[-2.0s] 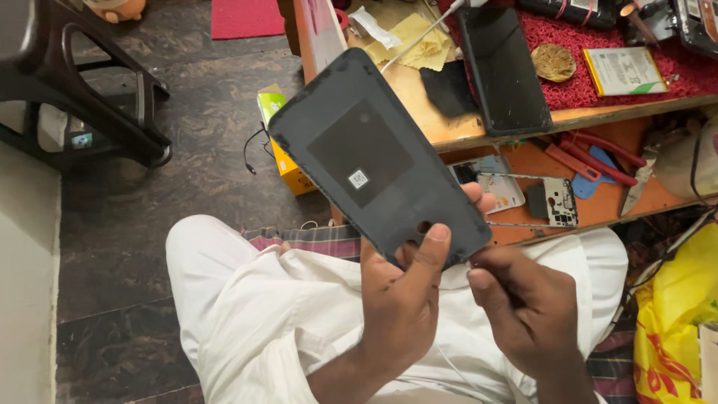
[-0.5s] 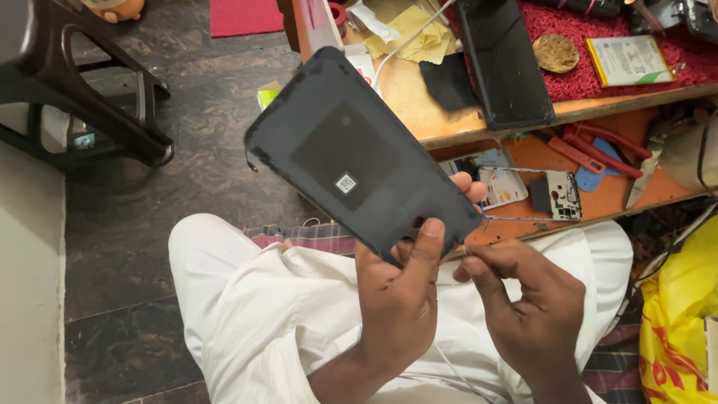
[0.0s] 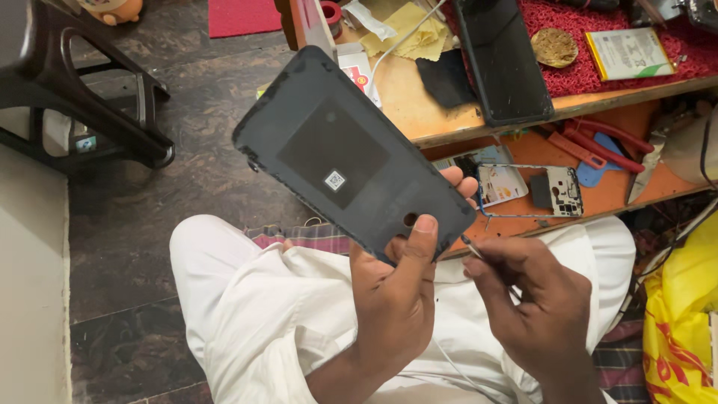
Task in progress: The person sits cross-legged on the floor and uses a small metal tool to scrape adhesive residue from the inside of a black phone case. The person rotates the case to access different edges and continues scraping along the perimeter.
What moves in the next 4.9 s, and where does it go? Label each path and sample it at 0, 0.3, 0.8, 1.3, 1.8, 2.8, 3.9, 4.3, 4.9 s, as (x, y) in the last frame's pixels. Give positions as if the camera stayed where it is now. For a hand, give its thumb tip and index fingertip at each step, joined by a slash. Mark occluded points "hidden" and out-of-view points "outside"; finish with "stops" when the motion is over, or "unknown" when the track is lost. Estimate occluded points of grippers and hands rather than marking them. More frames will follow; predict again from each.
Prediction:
black phone back cover: (352, 158) (348, 160) (359, 161) (362, 161) (361, 163) (356, 162) (364, 166) (366, 161) (395, 169)
small metal scraping tool: (489, 267) (464, 253) (471, 267) (474, 255) (491, 259) (487, 273) (472, 272) (459, 270) (487, 263)
left hand: (425, 220)/(433, 180) (426, 219)/(429, 176) (432, 225)/(438, 180) (429, 221)/(441, 175) (429, 221)/(443, 175) (418, 214)/(432, 170) (423, 217)/(434, 170) (419, 214)/(430, 168) (456, 224)/(463, 216)
right hand: (469, 260)/(479, 240) (467, 259)/(474, 239) (466, 272)/(466, 254) (474, 256)/(478, 243) (471, 258)/(479, 246) (470, 282)/(486, 255) (462, 273)/(475, 258) (454, 273)/(463, 259) (491, 279)/(494, 256)

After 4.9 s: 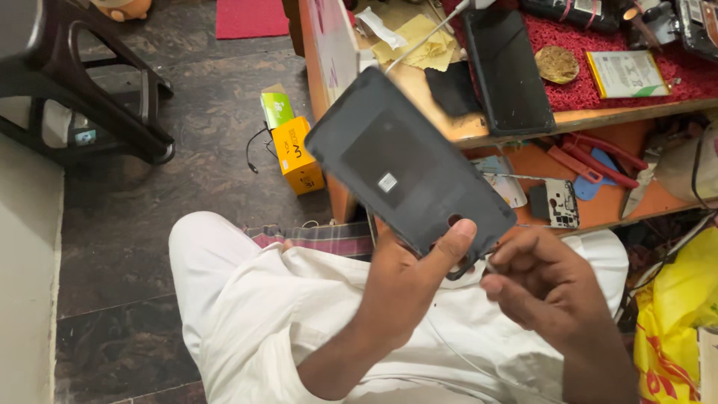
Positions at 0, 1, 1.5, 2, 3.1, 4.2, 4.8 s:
black phone back cover: (407, 172) (395, 183) (397, 186) (388, 185) (373, 181) (386, 184) (387, 184)
small metal scraping tool: (491, 268) (494, 258) (500, 273) (486, 269) (469, 268) (478, 270) (481, 271)
left hand: (466, 227)/(472, 220) (465, 223)/(466, 222) (466, 225)/(466, 219) (455, 221)/(449, 210) (443, 209)/(442, 209) (452, 217)/(453, 218) (457, 217)/(456, 219)
right hand: (494, 283)/(498, 261) (495, 264)/(506, 255) (485, 268)/(497, 258) (472, 276)/(486, 254) (473, 270)/(475, 263) (478, 282)/(479, 264) (480, 282)/(485, 272)

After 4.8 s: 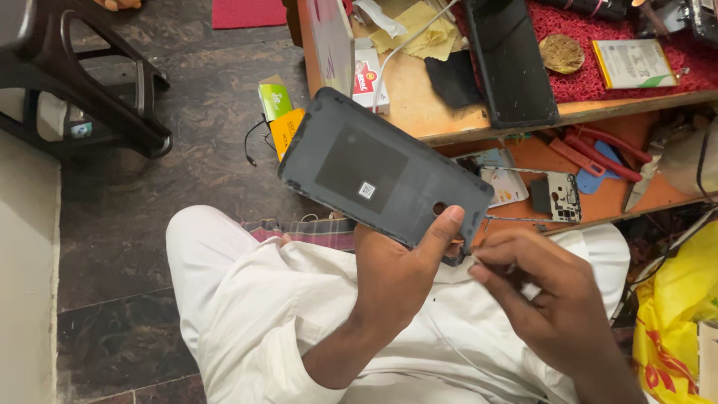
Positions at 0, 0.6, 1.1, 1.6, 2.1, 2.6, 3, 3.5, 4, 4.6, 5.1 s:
black phone back cover: (385, 176) (363, 165) (368, 167) (371, 166) (369, 167) (376, 168) (379, 169) (378, 169) (392, 175) (374, 167) (383, 172)
small metal scraping tool: (480, 264) (454, 280) (474, 251) (451, 266) (466, 247) (469, 254) (470, 255) (476, 261) (474, 267) (450, 286) (505, 277)
left hand: (456, 210)/(455, 212) (440, 196)/(437, 194) (444, 199)/(444, 204) (442, 195)/(440, 199) (442, 199)/(441, 204) (446, 203)/(446, 205) (451, 201)/(448, 204) (447, 201)/(447, 204) (458, 210)/(455, 210) (441, 196)/(443, 200) (421, 187)/(437, 184)
right hand: (479, 275)/(484, 265) (464, 284)/(462, 270) (475, 254)/(485, 242) (465, 272)/(467, 263) (468, 253)/(474, 238) (469, 264)/(476, 251) (469, 266)/(478, 251) (467, 266)/(474, 249) (473, 279)/(475, 266) (471, 298)/(465, 283) (479, 270)/(491, 251)

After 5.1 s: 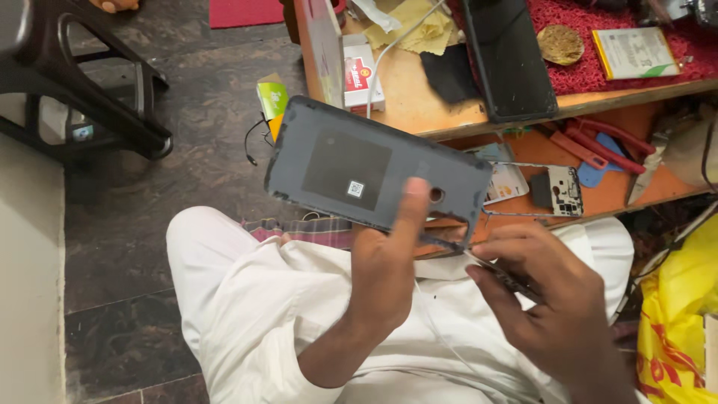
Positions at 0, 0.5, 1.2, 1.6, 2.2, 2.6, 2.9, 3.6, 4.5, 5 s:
black phone back cover: (376, 173) (378, 181) (382, 185) (376, 189) (387, 183) (383, 179) (384, 180) (438, 184) (430, 184) (442, 195)
small metal scraping tool: (503, 277) (475, 260) (490, 275) (485, 246) (503, 268) (514, 266) (511, 269) (531, 210) (503, 251) (510, 230)
left hand: (414, 188)/(431, 183) (395, 197)/(433, 187) (405, 196)/(444, 189) (405, 198)/(445, 196) (405, 190)/(452, 189) (402, 186)/(450, 191) (402, 191)/(452, 189) (428, 204)/(464, 195) (433, 204)/(463, 208) (444, 215)/(458, 220)
right hand: (476, 270)/(488, 251) (465, 264)/(476, 249) (484, 277)/(491, 262) (496, 258)/(502, 239) (493, 275)/(499, 256) (503, 266)/(507, 248) (491, 271)/(497, 253) (535, 221)/(534, 208) (502, 261)/(511, 235) (518, 234)/(518, 213)

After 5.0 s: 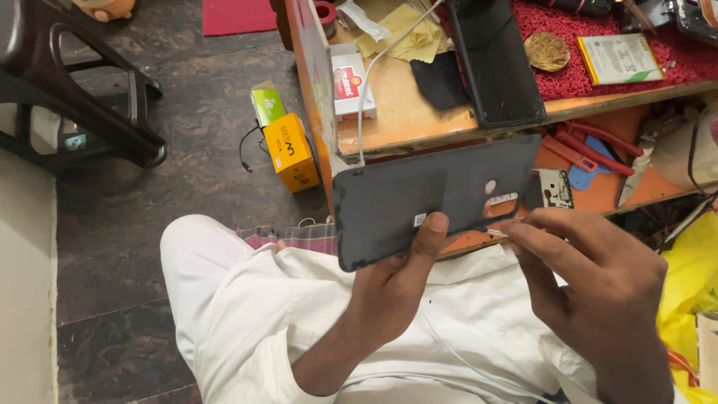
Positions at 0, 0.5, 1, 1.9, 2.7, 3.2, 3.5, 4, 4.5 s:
black phone back cover: (434, 201) (441, 204) (453, 211) (327, 237) (400, 315) stops
small metal scraping tool: (501, 235) (514, 240) (504, 243) (506, 248) (474, 250) (474, 246) (474, 264) (484, 261) (482, 260)
left hand: (437, 221)/(451, 225) (448, 223)/(453, 239) (456, 228)/(466, 231) (339, 267)/(342, 241) (397, 336)/(394, 329) (396, 333)/(398, 320) (398, 333)/(400, 320) (399, 334)/(395, 327) (400, 332)/(404, 318)
right hand: (510, 239)/(509, 218) (509, 249)/(529, 227) (511, 249)/(517, 236) (513, 263)/(507, 247) (472, 254)/(468, 250) (467, 251)/(468, 243) (457, 260)/(461, 253) (467, 249)/(470, 243) (467, 247)/(468, 242)

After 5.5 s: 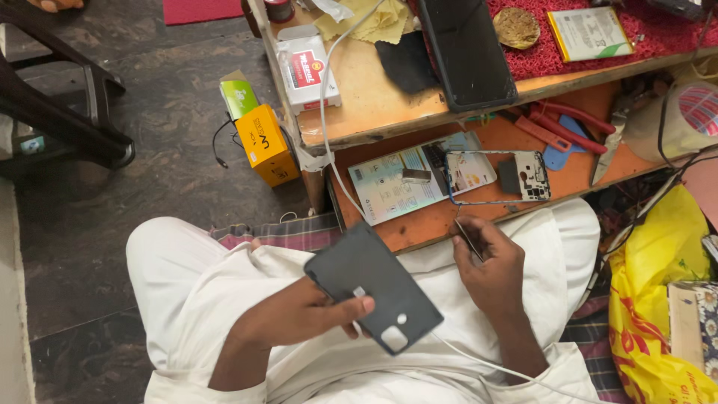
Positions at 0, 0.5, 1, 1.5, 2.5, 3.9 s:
black phone back cover: (372, 287) (347, 233) (345, 234) (351, 238) (344, 239) (354, 251)
small metal scraping tool: (469, 240) (450, 256) (422, 280) (407, 281) (423, 273) (415, 274)
left hand: (366, 304)/(376, 300) (337, 247)/(374, 237) (339, 257)/(369, 247) (345, 256)/(378, 245) (344, 253)/(379, 242) (359, 261)/(389, 243)
right hand: (457, 239)/(459, 221) (477, 293)/(465, 271) (416, 289)/(414, 268) (414, 289)/(406, 270) (425, 289)/(421, 259) (426, 287)/(424, 268)

